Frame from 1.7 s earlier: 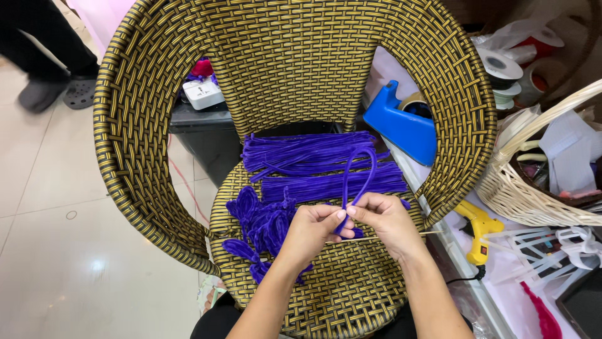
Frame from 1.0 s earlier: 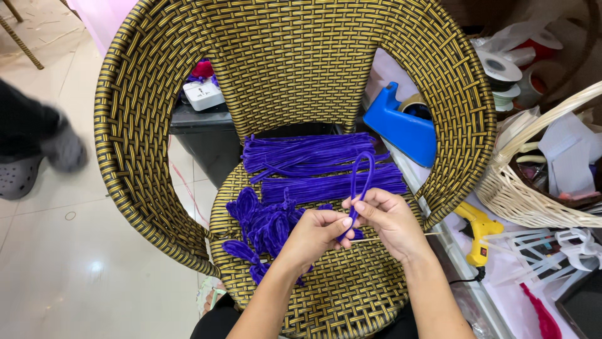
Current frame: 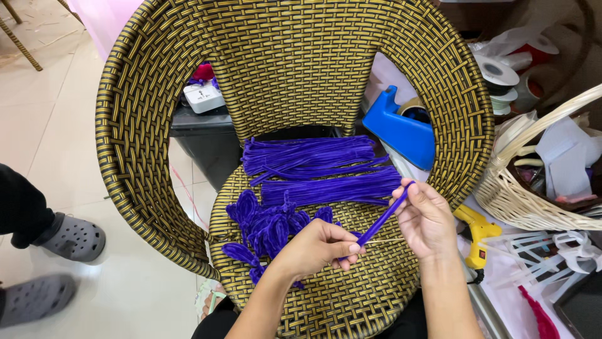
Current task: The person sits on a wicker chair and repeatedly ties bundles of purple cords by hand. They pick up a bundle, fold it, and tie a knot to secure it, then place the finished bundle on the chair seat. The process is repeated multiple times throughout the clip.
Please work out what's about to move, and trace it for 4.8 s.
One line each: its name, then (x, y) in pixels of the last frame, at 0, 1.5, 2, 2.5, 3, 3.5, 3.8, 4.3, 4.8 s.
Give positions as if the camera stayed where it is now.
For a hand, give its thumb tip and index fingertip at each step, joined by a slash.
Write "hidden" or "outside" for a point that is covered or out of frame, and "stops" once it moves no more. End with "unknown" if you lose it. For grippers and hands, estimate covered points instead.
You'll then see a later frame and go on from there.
purple pipe cleaner: (384, 217) (343, 209) (346, 207) (350, 218) (351, 222) (366, 212) (342, 222) (338, 233) (338, 233)
left hand: (360, 249)/(365, 253) (343, 217)/(345, 210) (349, 230)/(351, 212) (345, 236)/(350, 221) (346, 238)/(351, 222) (328, 235)/(327, 226) (318, 215)/(317, 214) (325, 242)/(323, 236) (327, 230)/(325, 219)
right hand: (409, 189)/(406, 181) (338, 221)/(346, 224) (340, 219)/(345, 218) (346, 211)/(347, 212) (350, 204)/(352, 218) (368, 204)/(368, 206) (358, 218)/(351, 217) (351, 200)/(347, 194) (337, 199)/(336, 200)

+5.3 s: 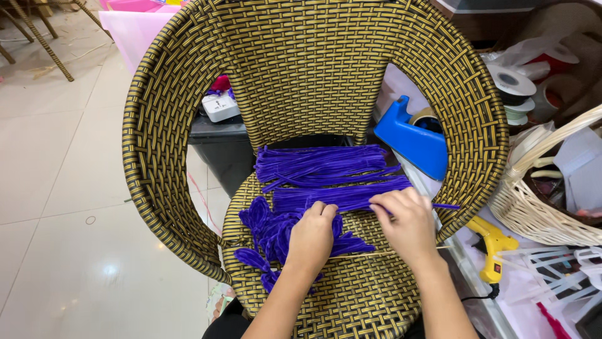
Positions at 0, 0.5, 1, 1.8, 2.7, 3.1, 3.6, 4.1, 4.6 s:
purple pipe cleaner: (395, 204) (366, 193) (368, 188) (374, 173) (375, 192) (374, 196) (379, 201) (383, 208) (386, 216)
left hand: (329, 218)/(334, 210) (300, 193)/(310, 184) (290, 188)/(296, 180) (338, 211)/(347, 202) (359, 228)/(367, 226) (360, 229)/(369, 228) (366, 236)/(375, 236) (375, 250)/(380, 252) (352, 239)/(356, 235)
right hand: (373, 206)/(369, 203) (435, 199)/(430, 193) (449, 196)/(447, 191) (379, 215)/(377, 206) (366, 220)/(364, 219) (362, 227)/(365, 234) (370, 224)/(368, 219) (380, 217)/(378, 210) (420, 194)/(417, 189)

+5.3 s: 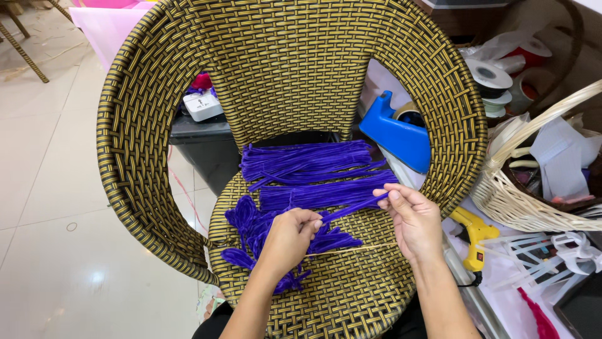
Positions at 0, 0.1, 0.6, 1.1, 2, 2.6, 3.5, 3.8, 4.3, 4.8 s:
purple pipe cleaner: (334, 236) (334, 236) (334, 236) (334, 236) (334, 209) (329, 203) (330, 209) (330, 207) (331, 214) (322, 219)
purple pipe cleaner: (353, 207) (350, 206) (319, 211) (350, 212) (374, 185) (341, 189) (351, 193) (346, 195) (341, 202) (336, 208)
left hand: (317, 224)/(322, 223) (312, 219)/(319, 216) (293, 197)/(297, 183) (293, 193)/(287, 182) (327, 217)/(326, 211) (334, 218)/(335, 215) (337, 222)/(338, 210) (333, 223)/(332, 204) (323, 224)/(336, 194) (310, 206)/(318, 200)
right hand: (392, 192)/(387, 182) (389, 193)/(383, 184) (350, 235)/(343, 230) (364, 218)/(360, 218) (374, 210)/(374, 204) (339, 225)/(336, 219) (344, 225)/(342, 223) (335, 230)/(336, 231) (328, 238)/(332, 241) (327, 247)/(330, 250)

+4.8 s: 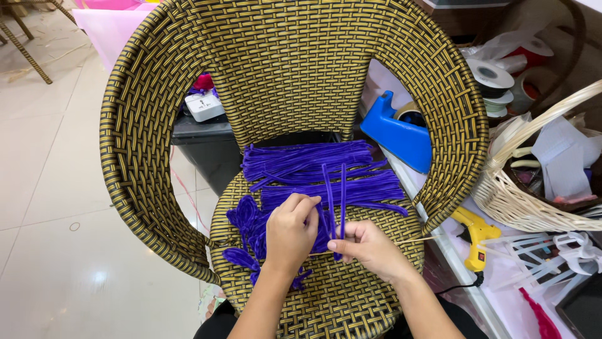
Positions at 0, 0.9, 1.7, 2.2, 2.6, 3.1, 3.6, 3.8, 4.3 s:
purple pipe cleaner: (323, 218) (321, 215) (323, 217) (340, 234) (339, 223) (348, 225) hidden hidden hidden
purple pipe cleaner: (337, 207) (325, 220) (326, 217) (350, 195) (350, 195) (375, 195) (377, 203) (383, 206) (382, 201)
left hand: (311, 205)/(318, 199) (318, 204)/(320, 197) (320, 204)/(321, 196) (338, 215)/(348, 203) (343, 228)/(346, 213) (345, 230)/(349, 243) (353, 235)/(360, 244) (355, 240)/(357, 246) (343, 227)/(346, 237)
right hand: (328, 246)/(331, 249) (332, 253)/(331, 256) (336, 248)/(344, 255) (344, 221)/(344, 220) (340, 225)/(341, 218) (352, 212)/(345, 211) (349, 222)/(344, 222) (354, 224)/(347, 225) (355, 215)/(347, 210)

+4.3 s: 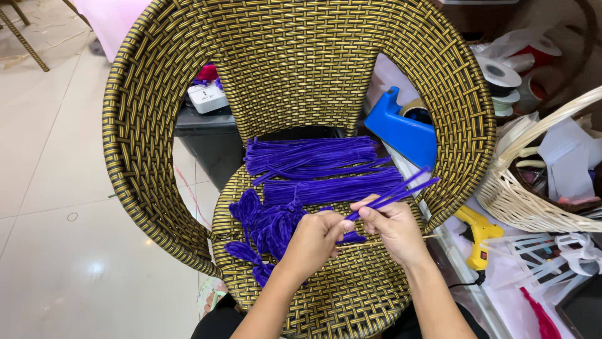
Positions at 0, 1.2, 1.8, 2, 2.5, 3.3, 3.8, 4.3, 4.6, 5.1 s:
purple pipe cleaner: hidden (342, 217) (345, 216) (345, 216) (345, 215) (349, 216) (354, 227) (332, 205) hidden hidden
purple pipe cleaner: (388, 198) (332, 168) (331, 169) (336, 168) (339, 167) (363, 186) (363, 187) (368, 191) (372, 192) (384, 201)
left hand: (348, 223)/(351, 232) (337, 211)/(335, 202) (338, 213)/(339, 209) (342, 214)/(343, 206) (341, 212)/(340, 206) (339, 214)/(346, 206) (344, 220)/(345, 216) (336, 216)/(331, 221) (346, 216)/(343, 227) (356, 226)/(365, 235)
right hand: (360, 210)/(352, 206) (351, 225)/(343, 225) (337, 225)/(332, 219) (340, 227)/(337, 228) (342, 223)/(338, 225) (349, 212)/(346, 217) (352, 209)/(344, 213) (353, 212)/(352, 203) (352, 213)/(353, 207) (357, 211)/(351, 211)

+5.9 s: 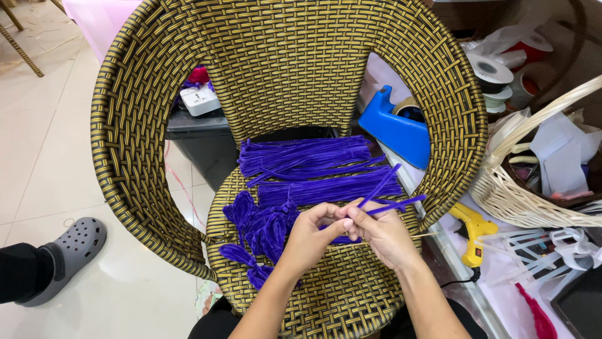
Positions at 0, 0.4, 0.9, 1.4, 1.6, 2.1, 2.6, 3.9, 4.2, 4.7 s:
purple pipe cleaner: (374, 203) (364, 209) (370, 208) (338, 181) (320, 168) (319, 169) (338, 177) (326, 168) (306, 167) (313, 173)
folded purple pipe cleaner: (345, 240) (345, 240) (345, 240) (345, 240) (345, 240) (334, 233) (338, 227) (344, 215) (334, 215) (327, 198)
left hand: (359, 224)/(353, 218) (359, 231)/(357, 227) (348, 240)/(349, 240) (323, 209)/(328, 221) (304, 196)/(314, 210) (314, 202)/(318, 206) (334, 214)/(334, 202) (319, 203)/(322, 201) (313, 196)/(317, 199) (322, 203)/(327, 203)
right hand: (349, 208)/(339, 210) (346, 212)/(336, 219) (359, 204)/(351, 213) (351, 217)/(346, 200) (347, 235)/(345, 234) (344, 239)/(344, 241) (339, 232)/(332, 228) (344, 210)/(341, 205) (335, 219)/(329, 208) (336, 224)/(337, 204)

